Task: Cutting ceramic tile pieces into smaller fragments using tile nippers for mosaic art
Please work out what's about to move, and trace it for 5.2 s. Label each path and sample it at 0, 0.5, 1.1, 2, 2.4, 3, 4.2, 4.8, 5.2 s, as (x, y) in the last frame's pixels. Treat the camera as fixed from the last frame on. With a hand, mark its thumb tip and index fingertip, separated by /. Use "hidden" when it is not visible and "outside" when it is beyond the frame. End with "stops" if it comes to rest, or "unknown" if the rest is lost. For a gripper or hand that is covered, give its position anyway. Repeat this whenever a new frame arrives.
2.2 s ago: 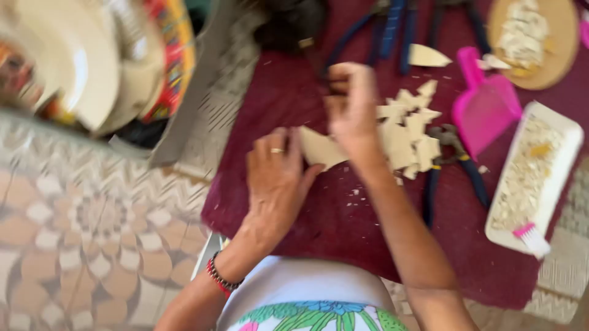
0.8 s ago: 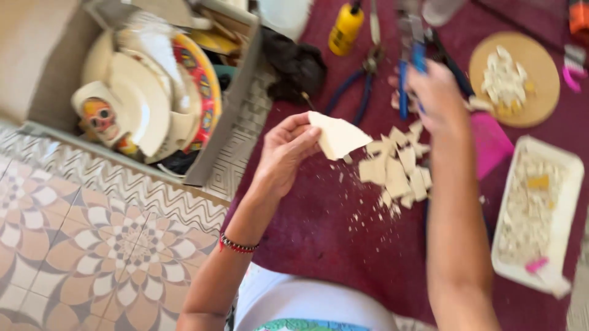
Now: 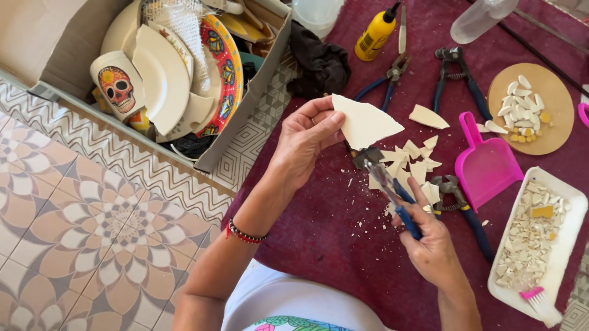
large cream ceramic shard: (365, 122) (357, 124) (364, 204) (433, 251) (367, 148) (356, 140) (346, 141) (346, 142) (351, 148)
silver tile pliers with bright blue handles: (387, 186) (397, 178) (400, 174) (392, 159) (436, 178) (390, 191) (382, 187) stops
left hand: (340, 116)/(340, 102) (333, 116)/(332, 100) (353, 180)/(359, 167) (424, 229)/(436, 214) (345, 133)/(345, 122) (336, 132)/(333, 119) (327, 139)/(320, 124) (325, 140)/(316, 125) (336, 146)/(330, 129)
right hand: (399, 229)/(391, 226) (407, 230)/(397, 220) (404, 219)/(394, 209) (408, 199)/(405, 193) (408, 206)/(392, 193) (400, 237)/(380, 222) (397, 237)/(371, 214) (401, 241)/(374, 216) (397, 237)/(372, 214)

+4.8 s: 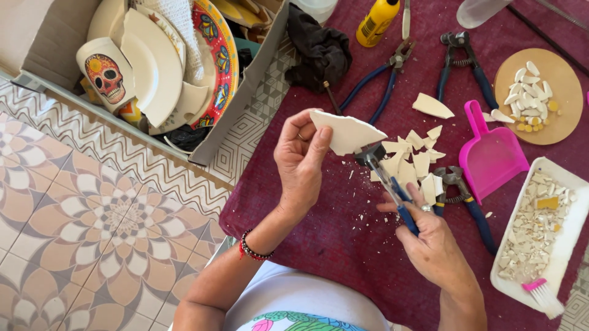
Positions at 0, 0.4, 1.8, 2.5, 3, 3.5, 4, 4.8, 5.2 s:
large cream ceramic shard: (348, 132) (353, 138) (346, 145) (340, 142) (345, 142) (344, 147) (329, 143) (365, 218) (369, 202)
silver tile pliers with bright blue handles: (385, 180) (384, 181) (379, 187) (376, 190) (383, 195) (382, 196) (388, 193) (419, 160) (433, 171)
left hand: (326, 130)/(317, 114) (338, 136)/(331, 119) (344, 139)/(340, 128) (336, 134)/(334, 123) (333, 132)/(329, 124) (334, 146)/(324, 129) (317, 141)/(308, 128) (361, 227)/(377, 216) (366, 205)/(381, 190)
right hand: (404, 234)/(376, 209) (400, 230)/(375, 206) (387, 230)/(385, 229) (378, 222)/(373, 225) (385, 228)/(371, 233) (390, 228)/(388, 201) (398, 226)/(388, 213) (392, 229)/(416, 228) (401, 241)/(407, 219)

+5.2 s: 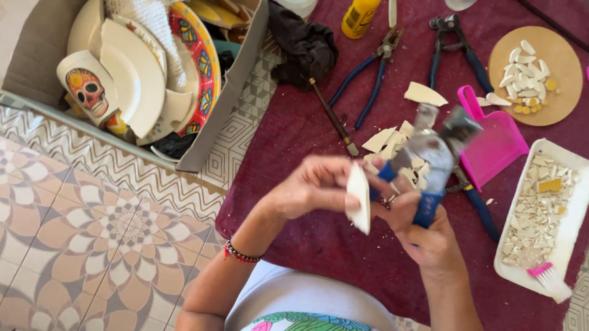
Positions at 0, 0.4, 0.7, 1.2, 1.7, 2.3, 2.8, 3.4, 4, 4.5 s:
large cream ceramic shard: (359, 198) (328, 118) (338, 128) (339, 134) (339, 137) (341, 141) (344, 141) (350, 141) (353, 139) (388, 117)
silver tile pliers with bright blue handles: (425, 161) (380, 186) (374, 182) (373, 178) (373, 183) (374, 188) (377, 188) (382, 187) (381, 186) (467, 183)
left hand: (356, 201)/(370, 185) (316, 120)/(319, 114) (326, 130)/(332, 121) (334, 140)/(337, 131) (336, 143)/(339, 136) (338, 147)/(340, 143) (342, 148)/(343, 142) (338, 135)/(343, 122) (346, 129)/(348, 127) (398, 95)/(391, 111)
right hand: (397, 234)/(400, 211) (406, 242)/(382, 201) (407, 239)/(380, 197) (407, 236)/(380, 196) (406, 244)/(376, 203) (408, 249)/(377, 208) (397, 224)/(395, 215) (403, 235)/(396, 212) (405, 232)/(392, 208) (447, 230)/(444, 203)

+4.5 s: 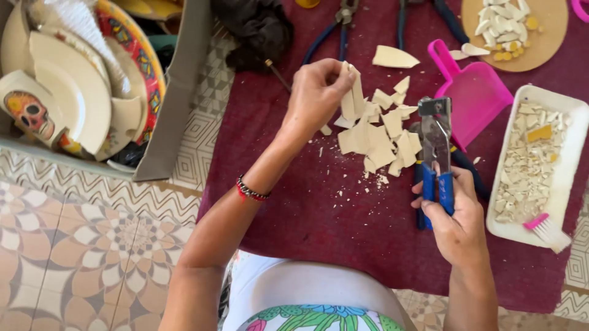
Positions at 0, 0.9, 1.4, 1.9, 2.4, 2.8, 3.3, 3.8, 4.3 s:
large cream ceramic shard: (352, 92) (353, 75) stops
silver tile pliers with bright blue handles: (435, 152) (420, 132) (421, 123) (416, 118) (397, 129) stops
pen-shaped glass cutter with brass end: (281, 78) (281, 78) (281, 78) (281, 78) (288, 90) (364, 145) (356, 155) (359, 160) (366, 162)
small cream ceramic shard with pointed tail: (353, 140) (353, 140) (356, 129) (340, 132) (270, 131) (287, 156) (297, 157) (293, 153) (297, 151)
left hand: (354, 67)/(350, 86) (354, 124)/(346, 111) (359, 138)/(353, 121) (342, 130)/(339, 123) (256, 139)/(253, 128) (288, 180)/(290, 172) (294, 171)/(278, 136) (293, 166)/(272, 140) (298, 164)/(278, 140)
right hand: (428, 200)/(422, 173) (407, 170)/(419, 142) (410, 163)/(422, 136) (391, 150)/(398, 128) (295, 105)/(291, 82) (346, 137)/(364, 141) (336, 144)/(347, 143) (345, 146)/(350, 144) (357, 156)/(356, 150)

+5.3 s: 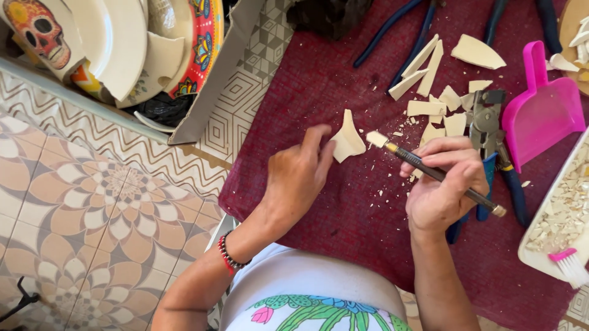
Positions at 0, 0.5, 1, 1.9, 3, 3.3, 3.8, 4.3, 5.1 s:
pen-shaped glass cutter with brass end: (437, 175) (426, 164) (408, 150) (380, 153) (390, 152) (387, 152) (373, 157) (386, 158) (392, 137)
left hand: (331, 144)/(326, 132) (355, 151)/(363, 137) (328, 178)/(337, 171) (326, 174)/(340, 163) (329, 178)/(340, 165) (329, 179)/(340, 165) (328, 179)/(339, 166) (326, 178)/(338, 166) (346, 156)/(333, 136)
right hand: (475, 164)/(428, 166) (458, 144)/(411, 154) (437, 139)/(398, 151) (392, 147)/(363, 147) (407, 132)/(377, 153) (396, 131)/(369, 156) (379, 138)/(356, 161) (391, 134)/(364, 159) (423, 105)/(429, 107)

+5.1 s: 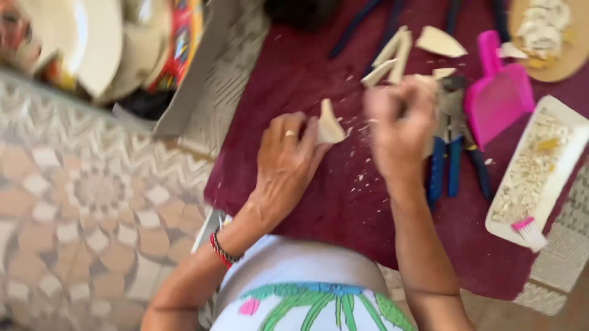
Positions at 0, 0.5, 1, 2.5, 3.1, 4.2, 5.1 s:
silver tile pliers with bright blue handles: (448, 129) (448, 129) (463, 121) (446, 117) (511, 72) (524, 87) (442, 107)
small cream ceramic shard with pointed tail: (329, 126) (343, 131) (433, 53) (428, 47) (440, 152) (435, 140) (423, 48)
left hand: (327, 140)/(313, 121) (339, 145)/(331, 129) (419, 48)/(414, 41) (413, 50)/(408, 37) (434, 154)/(445, 146) (429, 138)/(438, 126) (413, 56)/(413, 36)
right hand: (395, 86)/(400, 89) (411, 145)/(434, 136) (461, 161)/(465, 160) (448, 151)/(446, 123) (495, 126)/(451, 159) (462, 174)/(466, 161) (447, 162)/(444, 108)

